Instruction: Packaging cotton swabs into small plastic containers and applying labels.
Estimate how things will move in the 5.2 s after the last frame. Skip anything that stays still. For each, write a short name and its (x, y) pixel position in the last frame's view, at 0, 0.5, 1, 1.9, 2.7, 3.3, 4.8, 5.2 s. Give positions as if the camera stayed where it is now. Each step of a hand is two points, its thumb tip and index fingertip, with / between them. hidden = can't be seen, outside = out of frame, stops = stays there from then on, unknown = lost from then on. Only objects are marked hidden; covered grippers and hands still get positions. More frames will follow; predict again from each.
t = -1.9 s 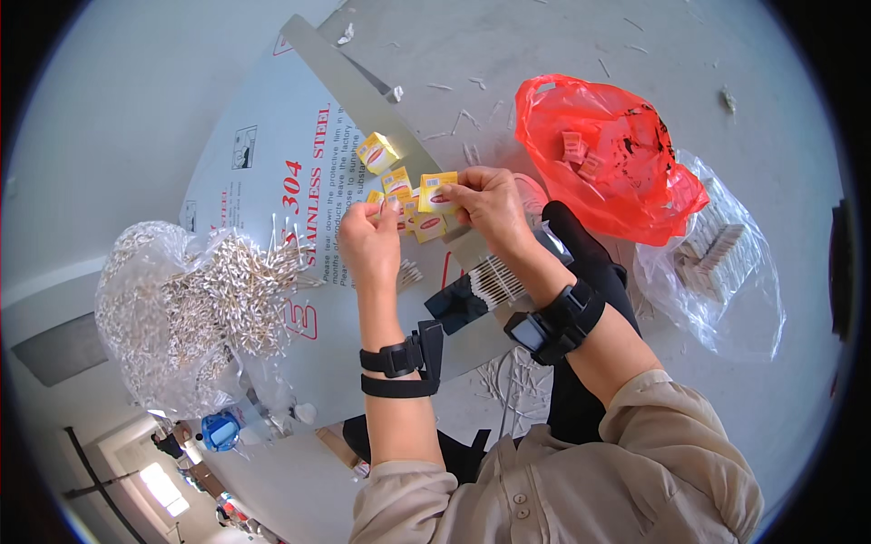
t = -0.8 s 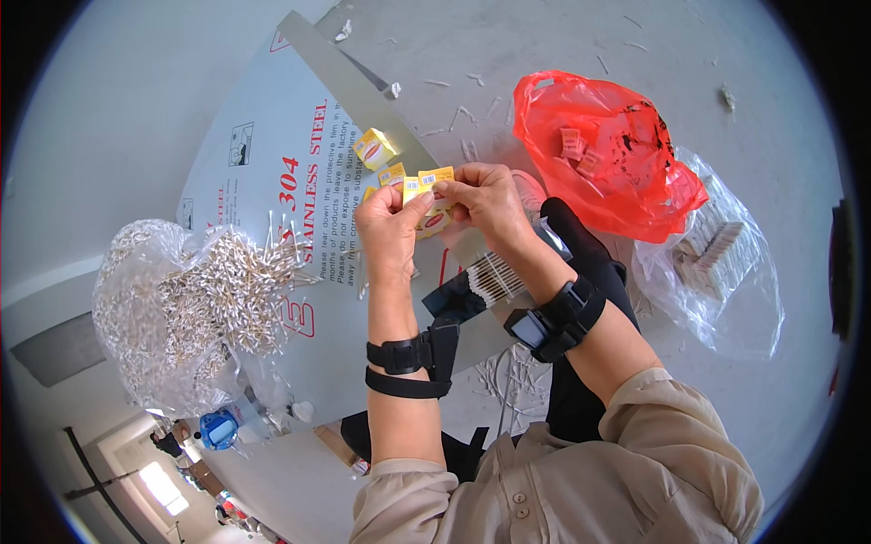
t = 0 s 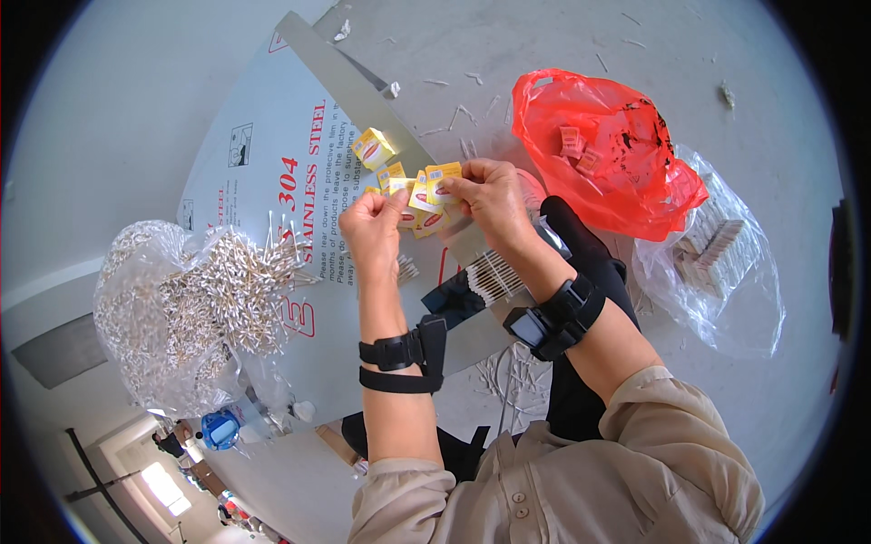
yellow paper label: (444, 182) (434, 186) (434, 188) (443, 177) (444, 182) (441, 181) (419, 190) (419, 189)
yellow paper label: (400, 190) (393, 191) (383, 202) (378, 200) (378, 200) hidden hidden hidden
yellow paper label: hidden hidden hidden hidden hidden (403, 190) (364, 200) (378, 198)
left hand: (400, 189)/(396, 209) (413, 191)/(411, 198) (403, 210)/(390, 219) (276, 407)/(276, 412) (303, 340)/(311, 343) (413, 189)/(412, 201) (354, 200)/(354, 204) (369, 196)/(368, 201)
right hand: (440, 181)/(440, 183) (435, 184)/(437, 186) (437, 182)/(437, 187) (445, 174)/(447, 180) (445, 178)/(449, 185) (440, 180)/(441, 183) (422, 185)/(422, 190) (421, 186)/(420, 191)

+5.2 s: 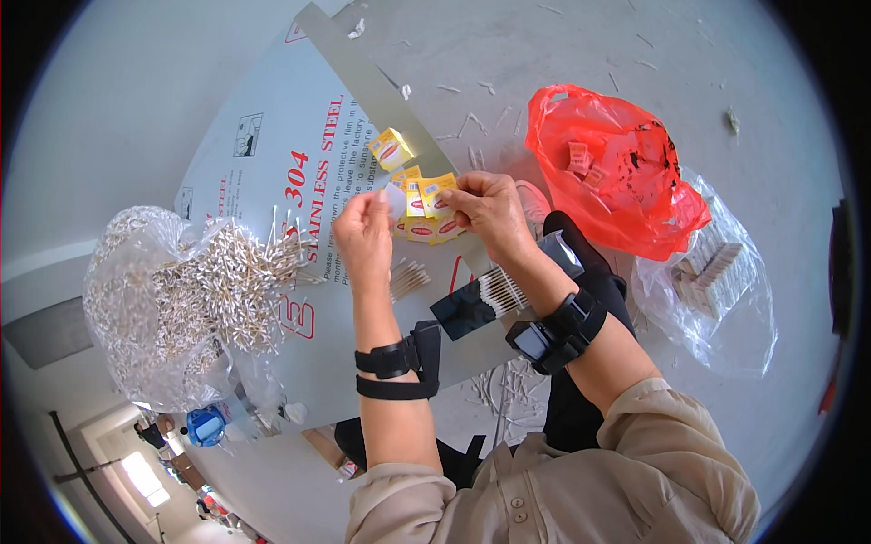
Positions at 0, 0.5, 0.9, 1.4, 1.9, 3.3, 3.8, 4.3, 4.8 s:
yellow paper label: (438, 194) (434, 198) (435, 194) (440, 196) (451, 275) (487, 299) (500, 283) (512, 279) (510, 283)
small clear packet of cotton swabs: (506, 288) (506, 288) (506, 288) (506, 288) (506, 288) (517, 264) stops
left hand: (385, 197)/(383, 202) (372, 197)/(362, 205) (428, 205)/(419, 222) (397, 215)/(388, 228) (427, 262)/(428, 277) (479, 288)/(476, 306) (492, 274)/(485, 293) (499, 287)/(471, 288) (533, 301)/(464, 275)
right hand: (440, 191)/(438, 196) (441, 190)/(440, 195) (439, 195)/(439, 198) (442, 189)/(445, 199) (450, 270)/(455, 267) (530, 251)/(540, 249) (523, 256)/(531, 244) (528, 249)/(531, 241) (526, 241)/(528, 230)

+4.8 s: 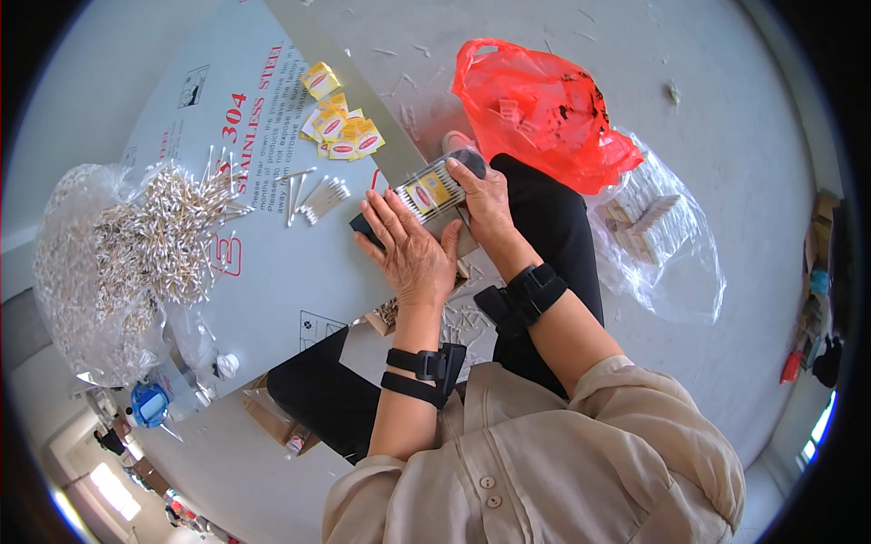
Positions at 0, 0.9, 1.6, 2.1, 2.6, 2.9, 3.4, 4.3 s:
small bunch of cotton swabs: (324, 199) (324, 204) (336, 236) (339, 252) (332, 246) (343, 253) (341, 254) (336, 249)
handful of loose cotton swabs: hidden hidden hidden (220, 252) (272, 205) (290, 221) (290, 218) (313, 214)
left hand: (456, 222)/(385, 195) (314, 191)/(304, 190) (316, 187)/(310, 183) (240, 256)/(209, 242) (285, 211)/(266, 204) (310, 230)/(293, 209) (293, 275)/(265, 257) (322, 233)/(296, 201)
right hand: (447, 165)/(450, 158) (344, 201)/(337, 189) (358, 241)/(347, 224) (352, 255)/(346, 241) (347, 250)/(345, 240) (360, 258)/(353, 246) (315, 225)/(301, 194) (365, 279)/(339, 243)

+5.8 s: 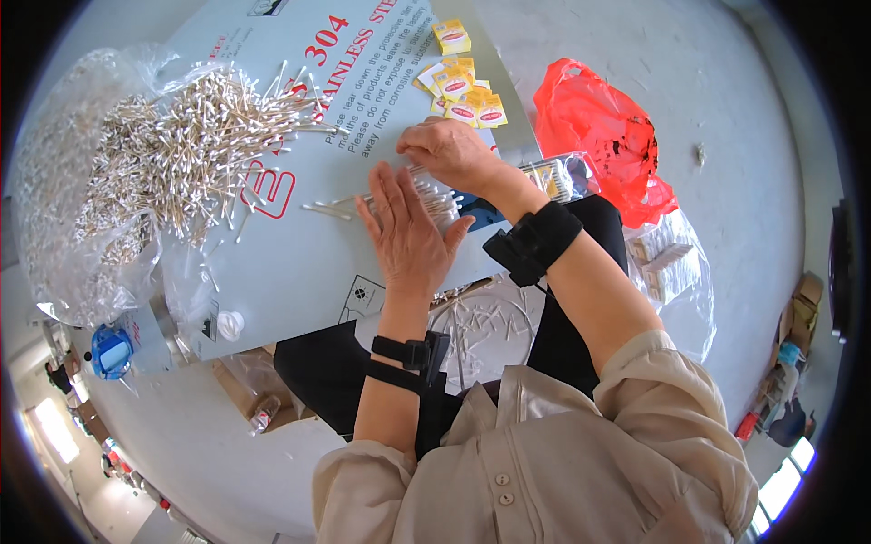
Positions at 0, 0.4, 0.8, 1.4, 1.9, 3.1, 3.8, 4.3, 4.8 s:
left hand: (471, 218)/(403, 169) (472, 222)/(415, 169) (424, 207)/(375, 169) (343, 210)/(338, 198) (334, 197)/(332, 190) (407, 342)/(404, 339) (418, 231)/(405, 206) (458, 225)/(415, 176) (385, 220)/(380, 208)
right hand: (410, 155)/(406, 145) (445, 136)/(428, 124) (449, 136)/(435, 127) (469, 176)/(473, 157) (450, 177)/(455, 161) (481, 206)/(481, 197) (467, 206)/(463, 179) (474, 184)/(465, 165) (446, 260)/(454, 237)

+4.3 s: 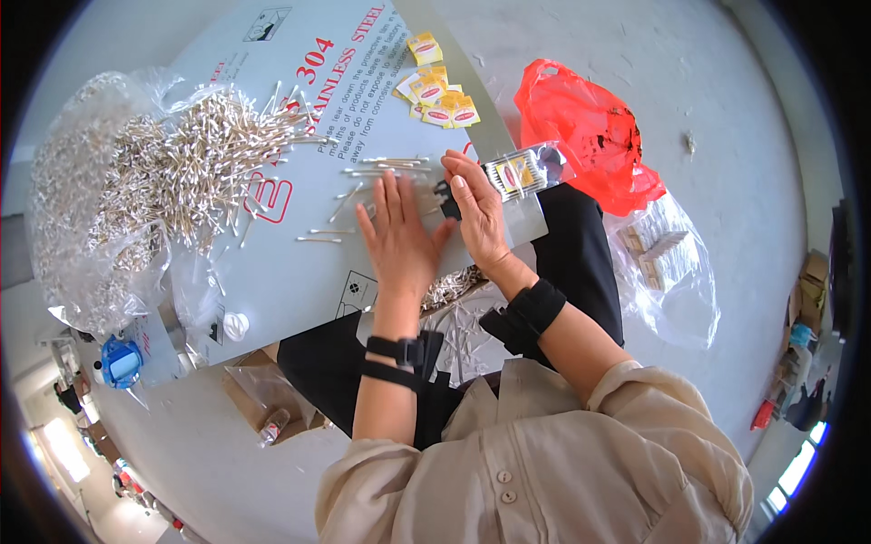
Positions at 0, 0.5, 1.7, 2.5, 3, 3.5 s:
small bunch of cotton swabs: (415, 200) (410, 207) (398, 211) (410, 208) (411, 204) (405, 202)
left hand: (445, 222)/(401, 178) (375, 220)/(370, 209) (344, 219)/(341, 221) (398, 263)/(378, 240) (435, 233)/(397, 186) (358, 218)/(333, 198)
right hand: (454, 180)/(445, 164) (433, 253)/(438, 230) (417, 205)/(411, 179) (474, 200)/(471, 186) (462, 179)/(449, 162) (450, 165)/(434, 151)

